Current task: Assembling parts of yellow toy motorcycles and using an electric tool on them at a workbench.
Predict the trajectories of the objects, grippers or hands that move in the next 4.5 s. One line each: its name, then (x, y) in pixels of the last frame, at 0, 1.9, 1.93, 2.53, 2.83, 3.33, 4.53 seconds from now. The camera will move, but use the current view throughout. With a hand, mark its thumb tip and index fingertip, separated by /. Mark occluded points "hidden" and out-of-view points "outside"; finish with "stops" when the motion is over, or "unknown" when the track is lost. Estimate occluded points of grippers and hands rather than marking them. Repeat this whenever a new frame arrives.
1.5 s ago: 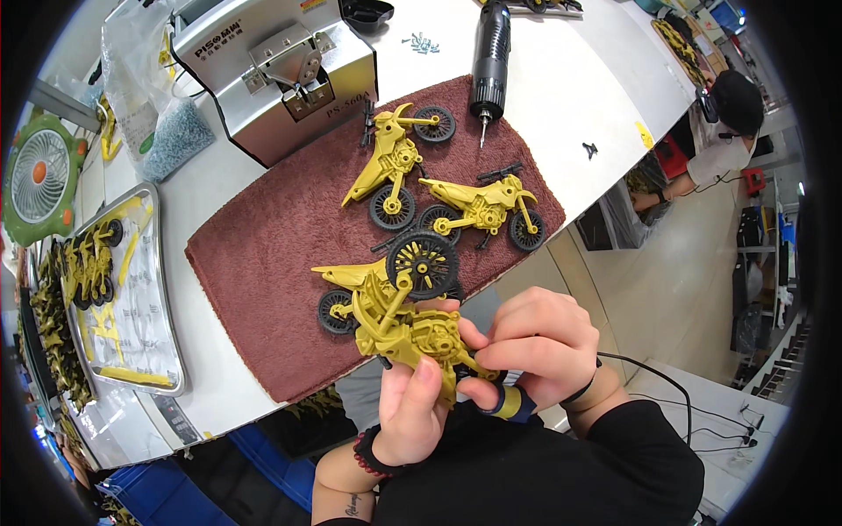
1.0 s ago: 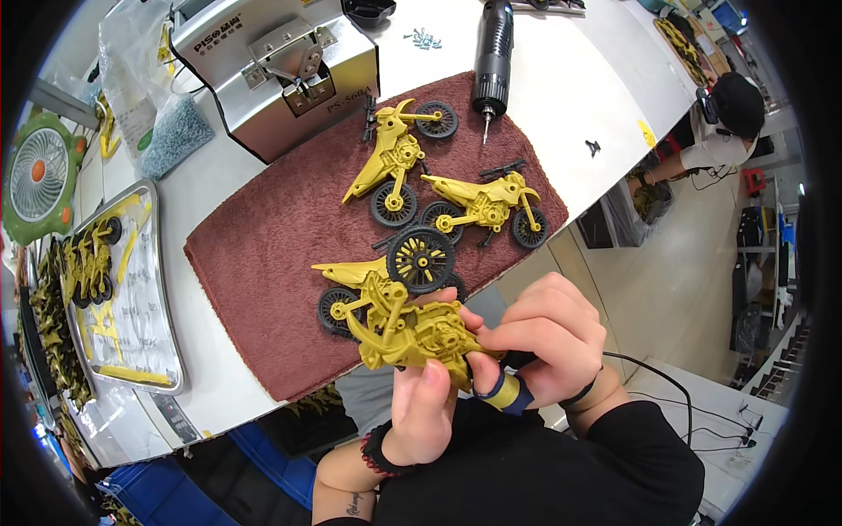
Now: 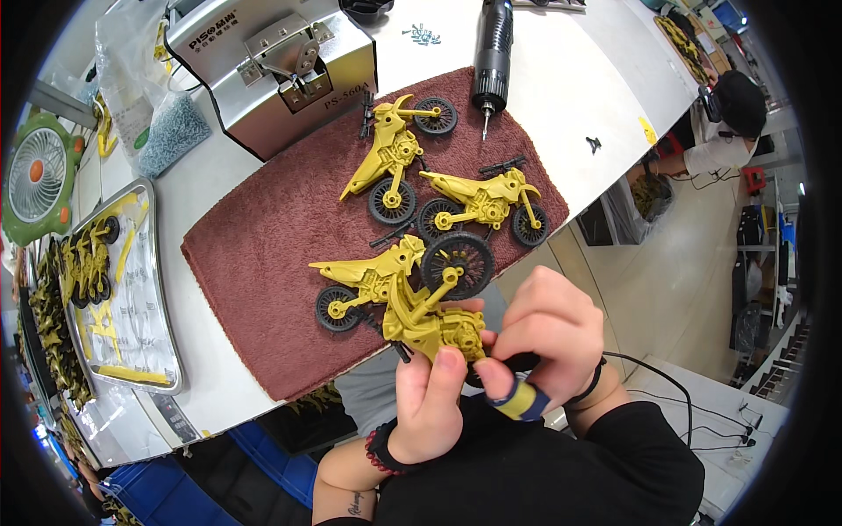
yellow toy motorcycle: (434, 329) (460, 344) (460, 344) (459, 344) (465, 344) (468, 340) (487, 352)
left hand: (446, 352)/(462, 299) (490, 372)/(455, 308) (491, 372)/(457, 309) (488, 371)/(454, 314) (493, 378)/(446, 310) (507, 371)/(470, 305) (508, 382)/(471, 318)
right hand: (484, 349)/(514, 345) (523, 317)/(529, 287) (515, 326)/(519, 303) (511, 336)/(497, 313) (514, 333)/(514, 309) (519, 324)/(522, 284) (546, 343)/(509, 297)

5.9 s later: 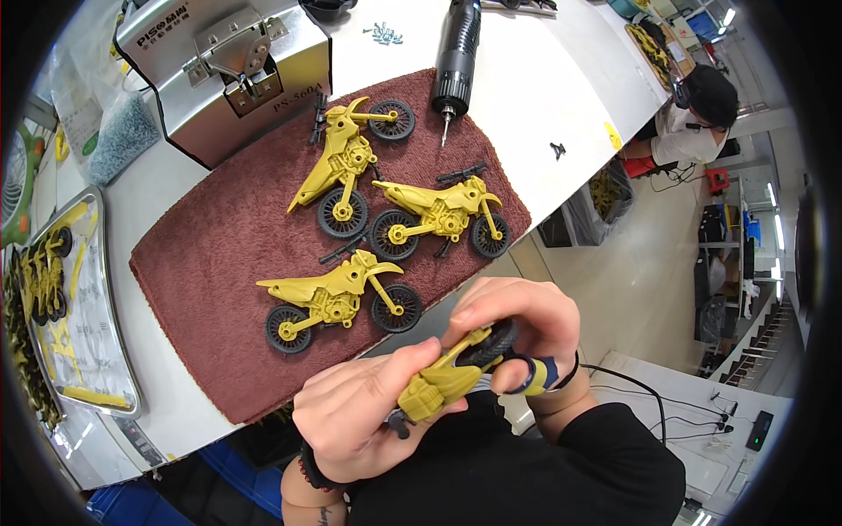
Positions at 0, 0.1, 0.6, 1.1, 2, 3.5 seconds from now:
yellow toy motorcycle: (442, 381) (442, 382) (449, 367) (454, 367) (455, 358) (371, 391)
left hand: (465, 400)/(425, 345) (468, 402)/(426, 346) (452, 393)/(420, 342) (435, 386)/(416, 359) (459, 407)/(406, 348) (361, 439)/(292, 368)
right hand: (498, 378)/(461, 325) (490, 385)/(461, 325) (520, 368)/(487, 314) (481, 404)/(456, 329) (521, 362)/(479, 297) (418, 399)/(402, 334)

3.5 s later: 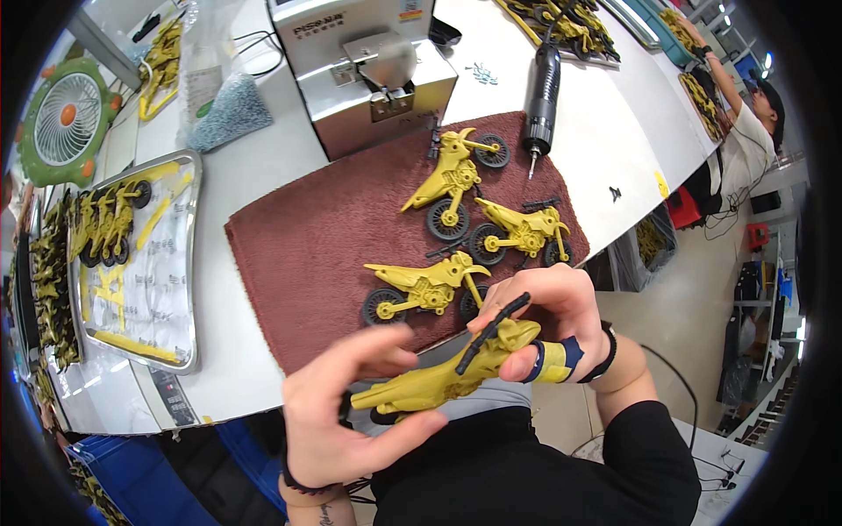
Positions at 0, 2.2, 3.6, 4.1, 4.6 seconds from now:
yellow toy motorcycle: (441, 377) (349, 221) stops
black electric screwdriver: (542, 100) (741, 150) (102, 177) (111, 232) (289, 104)
right hand: (498, 373)/(489, 321) (774, 129)/(764, 91) (645, 126)/(659, 119) (642, 151)/(652, 118) (757, 258)/(647, 80)

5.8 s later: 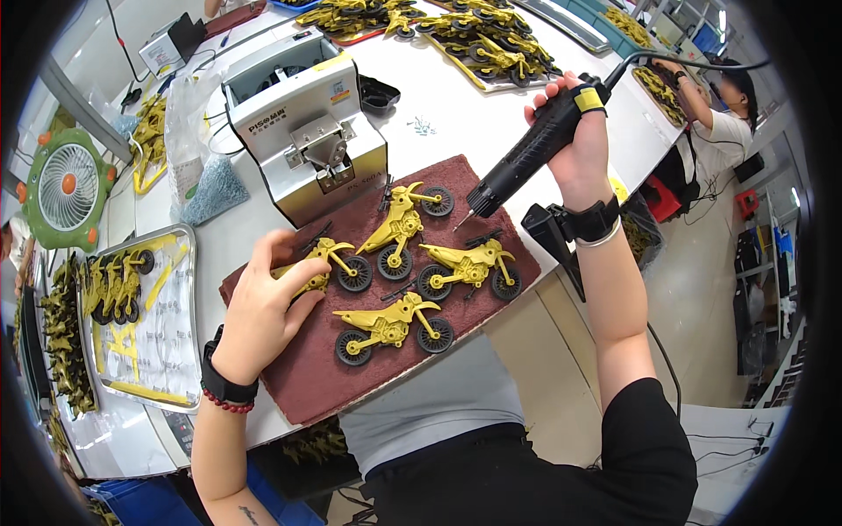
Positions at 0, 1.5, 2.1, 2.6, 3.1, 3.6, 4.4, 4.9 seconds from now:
black electric screwdriver: (537, 147) (485, 140) (546, 172) (541, 173) (526, 182) stops
left hand: (315, 298)/(319, 271) (335, 298)/(313, 263) (341, 286)/(322, 259) (341, 285)/(322, 258) (331, 292)/(331, 272) (327, 295)/(336, 277) stops
right hand: (572, 75)/(564, 83) (567, 25)/(532, 25) (576, 116)/(567, 125) (568, 119)/(559, 130) (559, 126)/(549, 139) stops

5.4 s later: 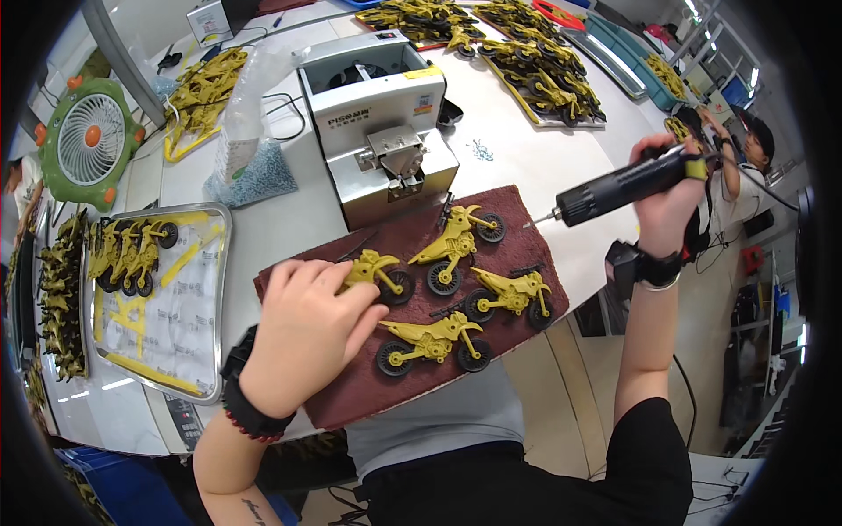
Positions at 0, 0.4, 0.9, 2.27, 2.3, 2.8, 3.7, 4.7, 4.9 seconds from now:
yellow toy motorcycle: (364, 272) (378, 287) (319, 279) stops
black electric screwdriver: (629, 185) (649, 173) (606, 95) (521, 199) (522, 196) (546, 198) (568, 201) (560, 176) (549, 183)
left hand: (376, 310)/(372, 292) (375, 296)/(354, 271) (440, 269)/(416, 238) (428, 275)/(427, 248) (428, 276)/(427, 248) (427, 275)/(425, 247) (492, 318)/(479, 242) (436, 279)/(430, 234) (428, 273)/(431, 244)
right hand: (685, 143)/(670, 144) (738, 138)/(715, 110) (745, 67)/(710, 27) (584, 160)/(543, 118) (581, 152)/(543, 115) (628, 166)/(584, 111) (712, 151)/(592, 88) (570, 143)/(566, 89) (535, 165)/(542, 109)

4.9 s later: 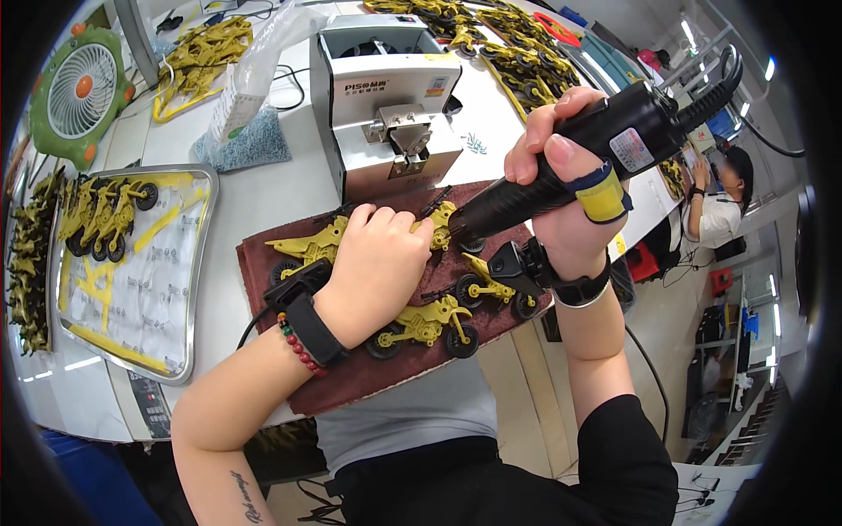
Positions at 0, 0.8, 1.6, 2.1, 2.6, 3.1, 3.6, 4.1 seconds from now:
black electric screwdriver: (566, 164) (540, 162) (497, 61) (540, 126) (523, 135) (489, 62) (592, 164) (579, 177)
right hand: (557, 146)/(564, 100) (534, 152)/(543, 109) outside (523, 94)/(525, 77) (501, 104)/(504, 90) outside (599, 137)/(600, 109) (580, 155)/(588, 129)

